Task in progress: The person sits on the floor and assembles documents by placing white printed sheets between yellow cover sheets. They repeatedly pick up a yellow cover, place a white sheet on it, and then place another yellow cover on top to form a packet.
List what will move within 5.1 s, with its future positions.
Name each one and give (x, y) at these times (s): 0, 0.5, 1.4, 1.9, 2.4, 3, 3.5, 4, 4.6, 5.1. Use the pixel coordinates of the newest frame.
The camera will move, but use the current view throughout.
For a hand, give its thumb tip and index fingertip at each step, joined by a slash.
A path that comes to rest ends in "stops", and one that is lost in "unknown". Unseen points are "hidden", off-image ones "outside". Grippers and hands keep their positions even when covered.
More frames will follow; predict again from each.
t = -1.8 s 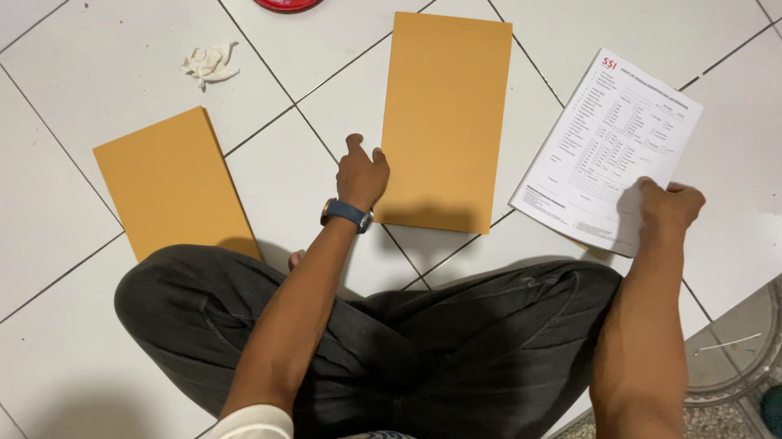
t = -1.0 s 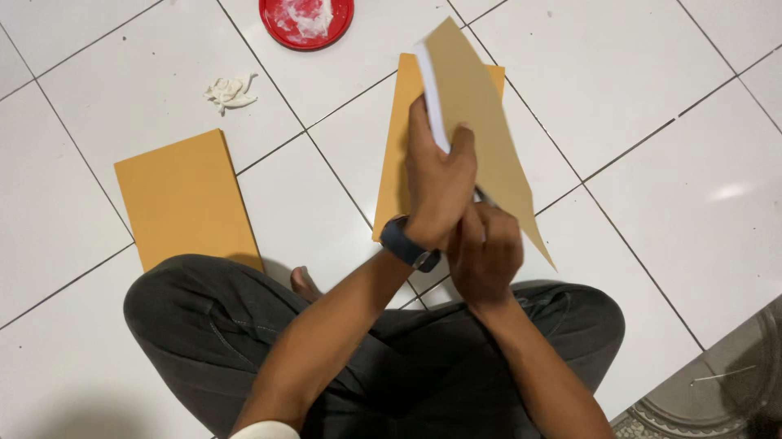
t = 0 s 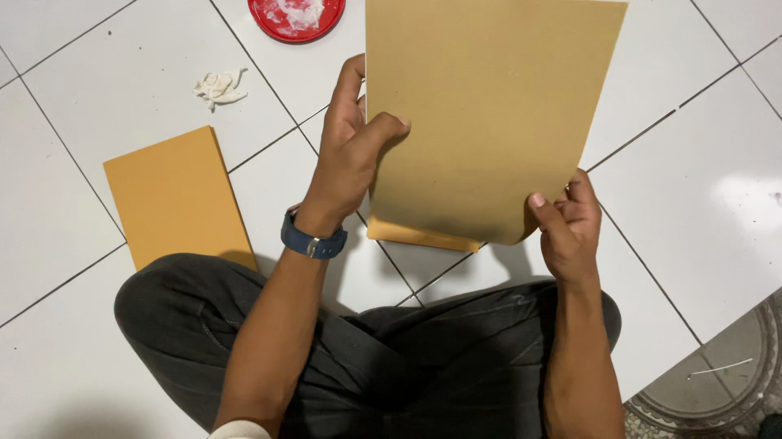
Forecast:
white printed form set with tan backing: (486, 116) (461, 138) (444, 152) (442, 150) (436, 157) stops
left hand: (402, 121)/(394, 79) (396, 136)/(389, 93) (393, 141)/(391, 116) (392, 140)/(385, 118) (393, 136)/(383, 115) (394, 149)/(375, 130) (383, 156)/(369, 140) (375, 175)/(360, 160) (387, 193)/(355, 167) (426, 250)/(409, 251)
right hand: (541, 196)/(551, 171) (515, 165)/(523, 137) (483, 170)/(488, 157) (477, 171)/(490, 157) (478, 170)/(494, 155) (491, 179)/(500, 174) (497, 185)/(504, 176) (503, 196)/(507, 191) (496, 192)/(504, 187) (461, 86)/(461, 64)

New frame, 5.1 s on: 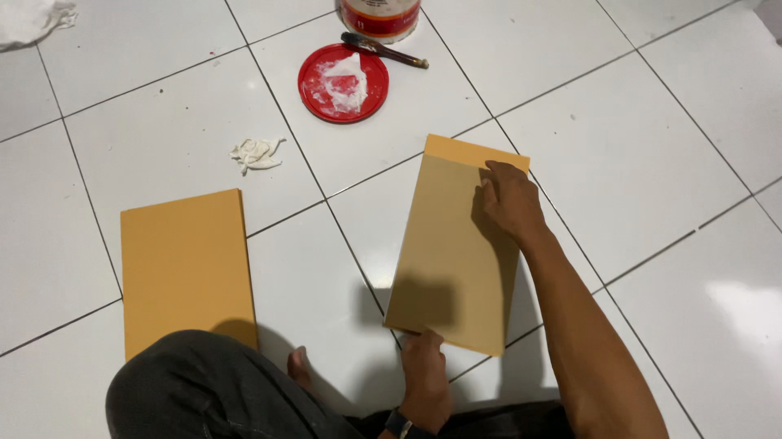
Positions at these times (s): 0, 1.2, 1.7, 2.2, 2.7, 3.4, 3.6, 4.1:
left hand: (439, 345)/(422, 345) (436, 351)/(433, 328) (439, 355)/(440, 323) (384, 278)/(360, 259) (391, 265)/(383, 252) (270, 209)/(248, 183) (183, 252)/(138, 223) (176, 312)/(133, 321)
right hand: (489, 184)/(490, 163) (488, 169)/(475, 164) (487, 171)/(485, 171) (518, 250)/(534, 240) (518, 304)/(528, 294) (515, 306)/(526, 299) (518, 309)/(529, 299) (511, 304)/(523, 290)

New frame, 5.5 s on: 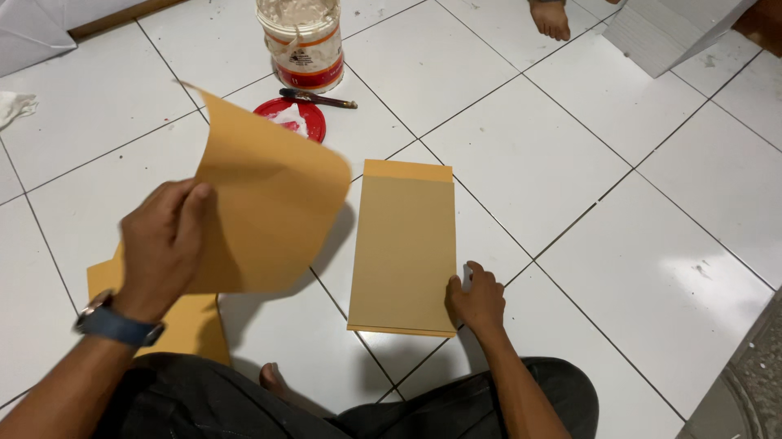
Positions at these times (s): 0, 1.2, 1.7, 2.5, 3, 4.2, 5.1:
yellow cover sheet: (257, 201) (409, 253) (407, 249) (406, 244) (405, 245) (406, 244) (409, 240)
left hand: (203, 192)/(211, 195) (364, 246)/(353, 238) (370, 245)/(352, 233) (365, 247)/(353, 231) (366, 247)/(352, 228) (369, 249)/(352, 231) (360, 253)/(350, 250)
right hand: (456, 277)/(469, 264) (459, 251)/(459, 251) (451, 244)/(461, 247) (440, 247)/(458, 256) (437, 258)/(457, 256) (439, 258)/(457, 254) (446, 270)/(458, 266)

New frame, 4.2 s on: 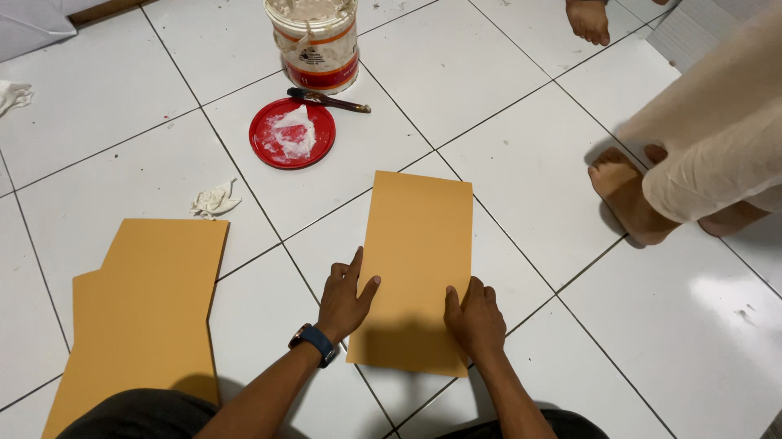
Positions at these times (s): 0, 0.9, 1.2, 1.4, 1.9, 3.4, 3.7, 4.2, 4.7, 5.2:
left hand: (373, 277)/(357, 253) (364, 278)/(354, 271) (361, 291)/(355, 298) (360, 293)/(355, 302) (360, 294)/(356, 303) (366, 247)/(364, 237) (366, 249)/(362, 238) (365, 259)/(357, 247) (357, 287)/(345, 269) (357, 291)/(343, 265)
right hand: (450, 290)/(470, 285) (458, 306)/(470, 298) (464, 312)/(469, 311) (464, 314)/(469, 310) (459, 314)/(466, 311) (466, 236)/(457, 251) (474, 238)/(464, 255) (468, 245)/(463, 253) (473, 287)/(472, 291) (476, 295)/(479, 291)

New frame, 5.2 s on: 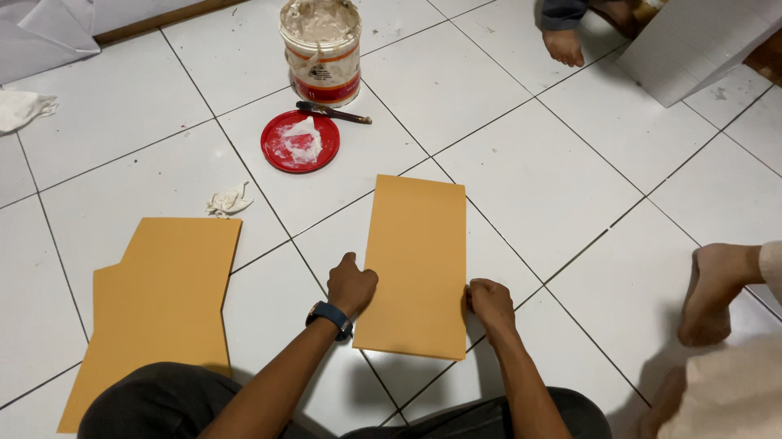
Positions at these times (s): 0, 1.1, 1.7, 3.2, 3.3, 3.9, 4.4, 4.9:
yellow cover sheet: (415, 262) (412, 269) (419, 266) (436, 246) stops
white printed form set with tan backing: hidden hidden hidden (539, 64) (539, 64) (532, 174) (564, 167) (395, 260)
left hand: (365, 278)/(350, 258) (359, 295)/(347, 280) (355, 288)/(346, 278) (345, 284)/(348, 289) (346, 283)/(348, 288) (346, 280)/(346, 286) (345, 277)/(345, 283) (373, 206)/(383, 187)
right hand: (472, 288)/(474, 287) (468, 300)/(472, 301) (468, 291)/(473, 294) (487, 269)/(489, 269) (506, 251)/(500, 255) (553, 222)/(545, 223) (561, 226)/(571, 221) (461, 342)/(426, 312)

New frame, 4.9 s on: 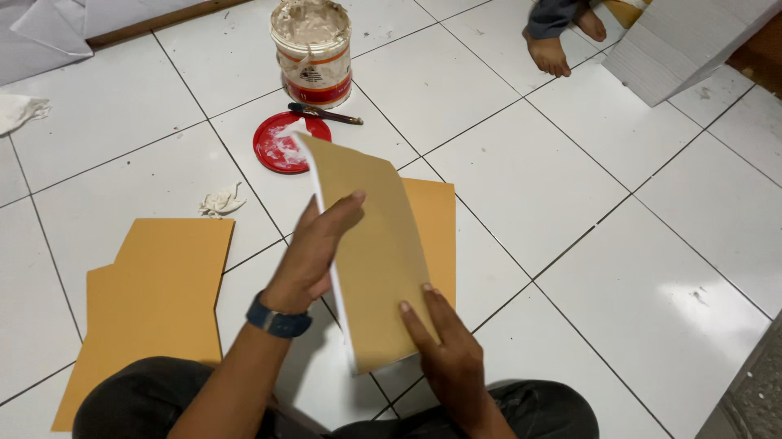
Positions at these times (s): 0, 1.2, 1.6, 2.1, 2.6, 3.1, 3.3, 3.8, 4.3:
yellow cover sheet: (431, 238) (408, 259) stops
white printed form set with tan backing: (373, 250) (285, 194) (197, 160) (222, 181) (250, 183) (275, 192) (351, 220) (436, 246) (418, 248)
left hand: (356, 202)/(367, 184) (246, 202)/(221, 169) (182, 186)/(141, 163) (200, 180)/(166, 174) (220, 191)/(189, 165) (250, 193)/(225, 165) (317, 204)/(309, 169) (402, 252)/(404, 216) (387, 248)/(369, 228)
right hand: (447, 334)/(412, 305) (435, 305)/(460, 292) (337, 267)/(337, 258) (331, 242)/(338, 234) (454, 234)/(468, 225) (465, 233)/(482, 231) (482, 226)/(449, 231) (481, 294)/(484, 270) (460, 274)/(463, 256)

